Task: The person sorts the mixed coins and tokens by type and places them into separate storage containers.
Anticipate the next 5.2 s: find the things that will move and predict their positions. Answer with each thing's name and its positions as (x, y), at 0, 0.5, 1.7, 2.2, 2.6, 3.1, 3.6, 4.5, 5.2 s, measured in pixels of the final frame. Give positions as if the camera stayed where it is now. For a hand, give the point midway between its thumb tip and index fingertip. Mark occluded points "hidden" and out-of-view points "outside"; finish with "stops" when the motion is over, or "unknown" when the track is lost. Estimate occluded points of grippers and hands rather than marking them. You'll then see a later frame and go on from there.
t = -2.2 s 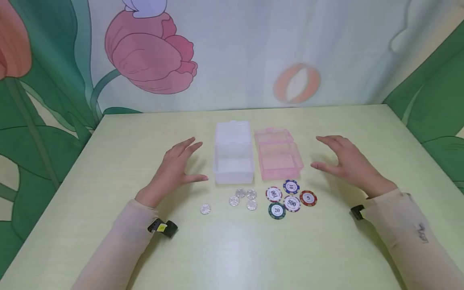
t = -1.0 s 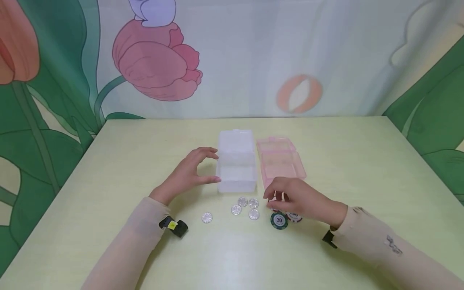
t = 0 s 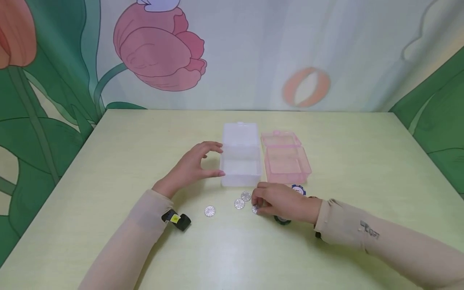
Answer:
silver coin: (256, 209) (256, 208) (243, 173) (231, 165) hidden hidden hidden hidden hidden
right hand: (254, 206) (254, 204) (244, 170) (232, 162) (228, 169) (229, 170) (227, 168) (244, 177) (253, 190)

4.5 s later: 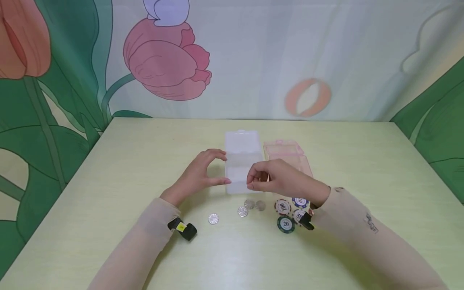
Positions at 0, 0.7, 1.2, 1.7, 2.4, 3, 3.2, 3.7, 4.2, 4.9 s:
silver coin: (260, 205) (260, 205) (261, 205) (259, 205) (259, 205) (257, 207) (256, 204) (251, 185) (240, 171) (237, 178)
right hand: (248, 184) (257, 197) (258, 201) (259, 202) (259, 202) (257, 203) (255, 199) (250, 181) (242, 168) (237, 174)

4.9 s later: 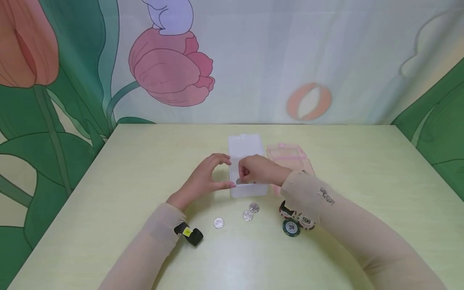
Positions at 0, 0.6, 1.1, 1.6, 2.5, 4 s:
right hand: (241, 177) (242, 177) (242, 175) (244, 171) (253, 176) (223, 214)

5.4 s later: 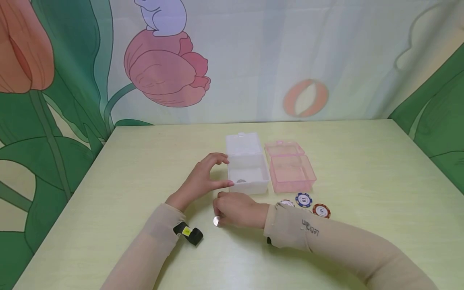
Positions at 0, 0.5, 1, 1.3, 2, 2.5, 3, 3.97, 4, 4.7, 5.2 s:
silver coin: (216, 221) (217, 220) (217, 223) (219, 219) (230, 204) (236, 183) (237, 173) (237, 179) stops
right hand: (220, 215) (219, 215) (220, 214) (220, 212) (230, 197) (237, 179) (238, 170) (235, 176) (235, 176) (237, 175) (238, 173)

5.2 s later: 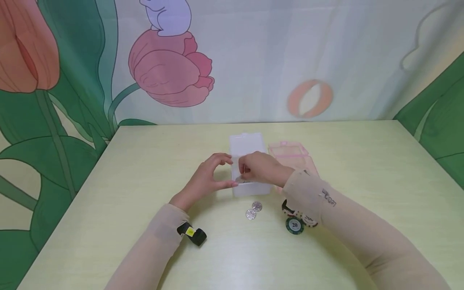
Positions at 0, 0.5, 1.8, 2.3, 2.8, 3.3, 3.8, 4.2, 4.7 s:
right hand: (242, 174) (243, 172) (251, 193) (254, 200) (255, 203) stops

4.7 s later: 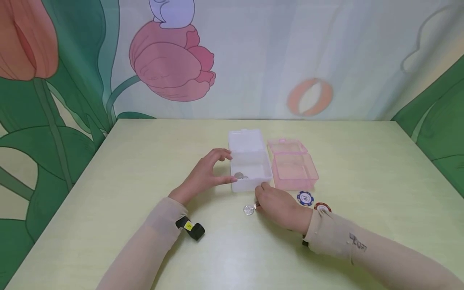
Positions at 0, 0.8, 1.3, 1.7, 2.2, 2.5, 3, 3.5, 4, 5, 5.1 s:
silver coin: (257, 205) (256, 202) (258, 192) (257, 178) (251, 168) (249, 165) (246, 172) (247, 176) stops
right hand: (256, 199) (255, 197) (255, 187) (254, 175) (249, 164) (248, 163) (245, 168) (245, 170) (246, 167) stops

